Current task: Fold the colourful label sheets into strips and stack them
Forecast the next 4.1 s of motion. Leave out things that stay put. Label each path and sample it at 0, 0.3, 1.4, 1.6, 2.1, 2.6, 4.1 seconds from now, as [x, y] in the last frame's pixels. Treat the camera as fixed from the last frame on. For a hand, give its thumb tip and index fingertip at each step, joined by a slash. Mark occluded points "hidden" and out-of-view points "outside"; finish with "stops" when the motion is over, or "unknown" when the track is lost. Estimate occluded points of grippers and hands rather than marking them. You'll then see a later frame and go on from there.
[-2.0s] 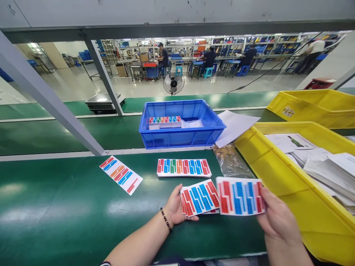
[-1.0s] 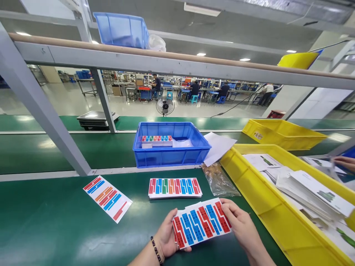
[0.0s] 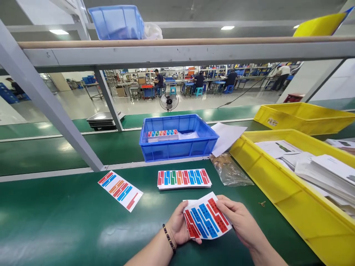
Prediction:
stack of folded red and blue label sheets: [206, 217] [207, 219] [200, 202] [199, 208] [199, 208] [198, 205] [187, 208]
left hand: [188, 200]/[208, 209] [189, 200]/[206, 208] [173, 190]/[197, 195] [188, 203]/[199, 199] [187, 210]/[186, 203] [183, 208]/[186, 202] unknown
right hand: [214, 201]/[208, 207] [218, 207]/[210, 213] [220, 183]/[222, 187] [208, 196]/[207, 195] [210, 207]/[206, 203] [206, 207]/[205, 199] [196, 196]/[196, 200]

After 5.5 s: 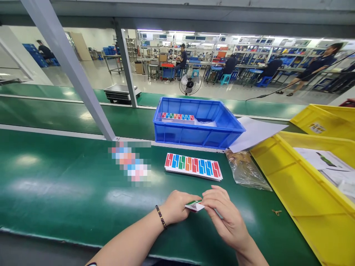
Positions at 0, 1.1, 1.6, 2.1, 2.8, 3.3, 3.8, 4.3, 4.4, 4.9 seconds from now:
stack of folded red and blue label sheets: [195, 205] [202, 209] [204, 213] [199, 222] [191, 189] [188, 191] [107, 173] [95, 175] [87, 177] [87, 177]
left hand: [191, 205]/[204, 203] [190, 209]/[202, 201] [196, 212]/[207, 211] [196, 233]/[214, 229] [189, 187]/[192, 183] [190, 185]/[191, 184] [111, 168]/[110, 164] [105, 160]/[96, 152] [122, 159]/[118, 151] [174, 177]/[174, 176]
right hand: [207, 206]/[200, 208] [207, 219]/[202, 218] [224, 212]/[218, 214] [221, 212]/[220, 215] [200, 198]/[202, 205] [197, 200]/[197, 209] [214, 186]/[212, 182] [208, 180]/[203, 157] [209, 179]/[201, 158] [211, 178]/[202, 160]

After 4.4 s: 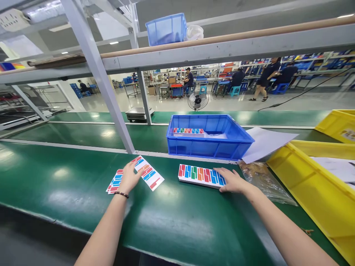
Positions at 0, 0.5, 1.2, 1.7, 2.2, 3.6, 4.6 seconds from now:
bunch of long colourful label sheets: [203, 175] [203, 176] [203, 174] [205, 172] [205, 166] [206, 189] [209, 205]
left hand: [142, 169]/[139, 162] [187, 184]/[187, 185] [201, 183]/[200, 182] [213, 184]/[210, 177] [211, 179]/[210, 177] [194, 180]/[209, 188] [198, 184]/[203, 186]
right hand: [222, 190]/[213, 169] [224, 188]/[214, 171] [221, 189]/[215, 170] [222, 184]/[214, 168] [221, 177]/[215, 163] [216, 206]/[218, 190] [216, 194]/[217, 195]

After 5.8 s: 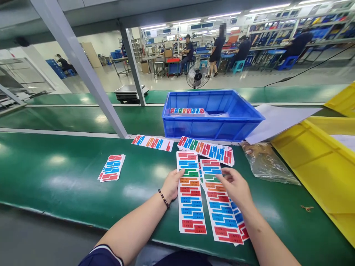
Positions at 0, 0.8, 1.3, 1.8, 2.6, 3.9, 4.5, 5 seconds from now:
bunch of long colourful label sheets: [203, 196] [204, 195] [202, 197] [203, 194] [201, 199] [207, 200] [207, 203] [205, 202]
left hand: [186, 168]/[190, 170] [184, 168]/[189, 170] [187, 171]/[193, 172] [184, 168]/[188, 170] [187, 171]/[189, 175] [187, 172]/[186, 173] [186, 172]/[183, 174] [187, 173]/[185, 176]
right hand: [216, 174]/[218, 172] [217, 181]/[218, 164] [199, 179]/[205, 185] [214, 176]/[216, 166] [201, 178]/[204, 180] [214, 172]/[218, 167] [215, 172]/[219, 172] [201, 178]/[206, 182]

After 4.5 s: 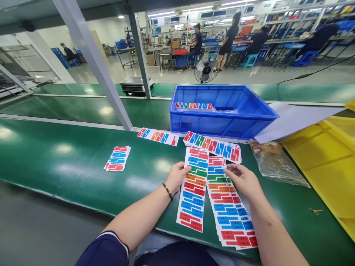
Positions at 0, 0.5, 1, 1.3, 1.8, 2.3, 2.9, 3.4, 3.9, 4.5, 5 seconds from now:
bunch of long colourful label sheets: [213, 198] [211, 197] [213, 195] [216, 201] [215, 199] [217, 199] [218, 198] [231, 208] [220, 197] [227, 200] [218, 252]
left hand: [194, 167]/[190, 169] [194, 168]/[191, 171] [192, 166]/[185, 170] [193, 168]/[186, 171] [193, 167]/[186, 171] [191, 165]/[185, 169] [186, 161]/[181, 166] [204, 178]/[198, 170] outside/[237, 233] outside/[234, 250] unknown
right hand: [222, 169]/[226, 169] [208, 174]/[213, 178] [221, 173]/[220, 173] [218, 171]/[220, 168] [211, 173]/[214, 178] [223, 171]/[225, 166] [225, 174]/[228, 174] [228, 188]/[225, 178] [216, 184]/[211, 175] [221, 197]/[215, 177] [231, 246]/[217, 216]

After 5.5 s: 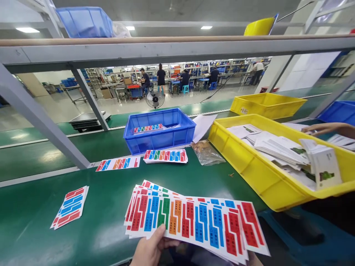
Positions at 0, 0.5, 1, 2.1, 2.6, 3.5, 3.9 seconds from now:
bunch of long colourful label sheets: [189, 222] [175, 207] [176, 201] [183, 207] [184, 197] [166, 239] [169, 251]
left hand: [164, 224]/[171, 222] [146, 211]/[146, 205] [151, 201]/[148, 196] [160, 208]/[160, 209] [157, 201]/[155, 199] [140, 216]/[141, 217] [168, 199]/[171, 197]

